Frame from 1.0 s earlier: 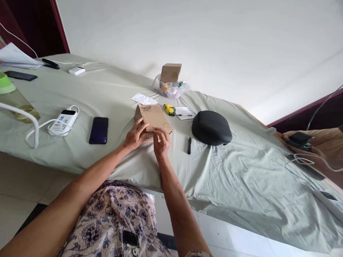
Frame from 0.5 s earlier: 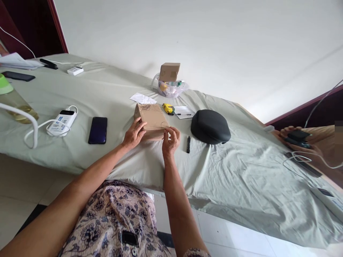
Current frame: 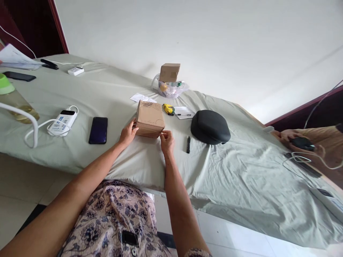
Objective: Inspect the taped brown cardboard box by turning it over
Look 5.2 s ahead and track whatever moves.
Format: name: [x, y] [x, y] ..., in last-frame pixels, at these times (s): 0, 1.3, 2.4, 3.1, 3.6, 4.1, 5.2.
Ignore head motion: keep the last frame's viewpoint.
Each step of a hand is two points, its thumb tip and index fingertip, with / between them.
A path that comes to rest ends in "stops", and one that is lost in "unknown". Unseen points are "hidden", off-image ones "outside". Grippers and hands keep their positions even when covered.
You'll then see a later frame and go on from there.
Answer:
taped brown cardboard box: [150, 119] [151, 116] [155, 113] [150, 113] [148, 112] [155, 114] [153, 116]
left hand: [136, 128]/[136, 120] [140, 127]/[135, 127] [138, 131]/[139, 123] [144, 133]/[133, 121] [141, 129]/[131, 118] [137, 127]/[135, 116] [139, 127]/[141, 123]
right hand: [161, 134]/[160, 134] [160, 132]/[160, 134] [159, 135]/[160, 132] [147, 133]/[159, 130] [155, 133]/[156, 130] [156, 132]/[157, 130] [162, 132]/[173, 125]

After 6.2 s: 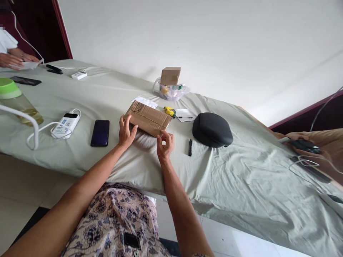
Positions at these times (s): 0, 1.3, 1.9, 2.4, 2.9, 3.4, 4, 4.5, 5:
left hand: [137, 126]/[130, 116] [137, 126]/[131, 126] [146, 131]/[132, 122] [139, 126]/[134, 117] [150, 137]/[147, 125] [146, 135]/[146, 126] [136, 126]/[141, 122] [129, 122]/[133, 119] unknown
right hand: [158, 135]/[159, 132] [172, 133]/[170, 134] [156, 133]/[166, 137] [161, 135]/[160, 135] [152, 136]/[150, 133] [169, 133]/[167, 131] [161, 135]/[162, 138] [156, 136]/[160, 137] [151, 137]/[154, 137]

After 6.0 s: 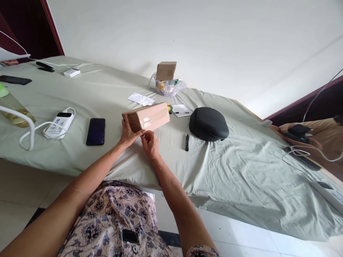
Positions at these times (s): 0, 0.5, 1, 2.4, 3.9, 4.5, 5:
taped brown cardboard box: [147, 118] [149, 119] [149, 118] [149, 121] [147, 121] [146, 122] [148, 125]
right hand: [142, 136]/[144, 134] [148, 133]/[152, 131] [170, 128]/[172, 127] unknown

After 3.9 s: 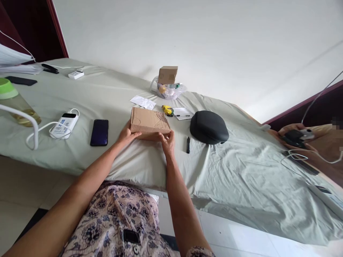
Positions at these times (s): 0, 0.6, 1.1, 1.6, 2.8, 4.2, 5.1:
taped brown cardboard box: [150, 124] [148, 124] [150, 127] [150, 125] [149, 123] [150, 119] [151, 116]
left hand: [141, 133]/[135, 121] [138, 130]/[135, 129] [138, 132]/[135, 133] [138, 130]/[133, 134] [137, 129]/[131, 133] [138, 131]/[131, 118] [137, 128]/[131, 117]
right hand: [159, 133]/[165, 130] [161, 133]/[164, 131] [176, 131]/[167, 135] [176, 130]/[167, 134] [155, 134]/[164, 124] [156, 133]/[160, 129] [160, 133]/[161, 133]

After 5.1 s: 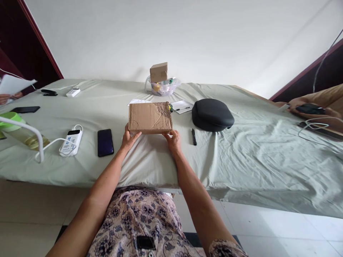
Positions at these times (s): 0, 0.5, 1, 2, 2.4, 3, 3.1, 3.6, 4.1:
taped brown cardboard box: [150, 118] [149, 117] [150, 120] [150, 120] [149, 119] [142, 116] [143, 117] [157, 121] [157, 122]
right hand: [163, 132]/[164, 132] [163, 131]/[164, 127] [167, 129]/[163, 134] [162, 130]/[162, 131] [160, 131]/[162, 133] [152, 137]/[151, 139] [151, 138]/[150, 140] [182, 126]/[179, 123] [175, 121]/[176, 112]

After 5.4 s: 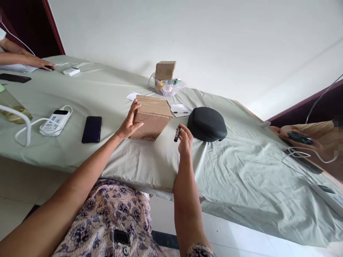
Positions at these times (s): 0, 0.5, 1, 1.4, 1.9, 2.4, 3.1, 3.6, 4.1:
black marker pen: [177, 133] [174, 137] [185, 137] [182, 134] [174, 138] [169, 136] stops
dark blue smartphone: [92, 129] [92, 129] [92, 129] [92, 129] [92, 129] [92, 129] [98, 131] [102, 135] [105, 140]
left hand: [144, 124]/[141, 105] [144, 125]/[141, 104] [143, 124]/[140, 104] [142, 124]/[137, 102] [138, 120]/[133, 98] [104, 113]/[98, 106] [98, 119]/[92, 115] [102, 120]/[103, 120] [112, 123]/[111, 123]
right hand: [180, 130]/[178, 126] [168, 132]/[169, 126] [177, 130]/[176, 127] [180, 129]/[180, 124] [176, 141]/[173, 132] [176, 140]/[176, 132] [179, 138]/[179, 133] [178, 134]/[178, 131] [181, 131]/[180, 129]

